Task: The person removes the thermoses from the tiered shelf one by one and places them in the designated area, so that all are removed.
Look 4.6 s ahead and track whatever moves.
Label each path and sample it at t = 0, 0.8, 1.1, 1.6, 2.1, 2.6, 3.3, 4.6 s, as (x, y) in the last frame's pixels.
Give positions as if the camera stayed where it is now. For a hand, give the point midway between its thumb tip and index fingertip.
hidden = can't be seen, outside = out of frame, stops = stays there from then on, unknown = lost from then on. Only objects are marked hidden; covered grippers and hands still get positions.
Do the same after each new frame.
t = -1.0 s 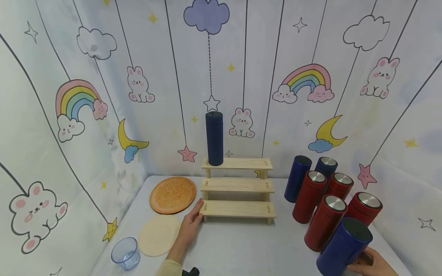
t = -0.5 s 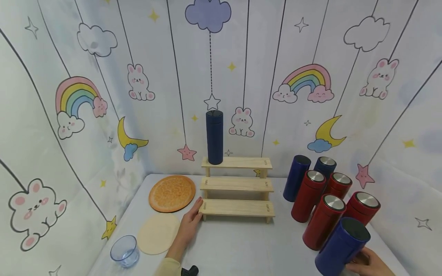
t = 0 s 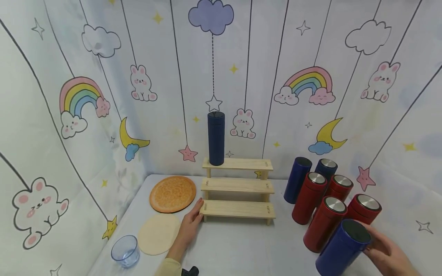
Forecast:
right hand: (361, 233) (364, 142) (349, 114) (299, 103) (262, 116) (242, 129) (221, 139) unknown

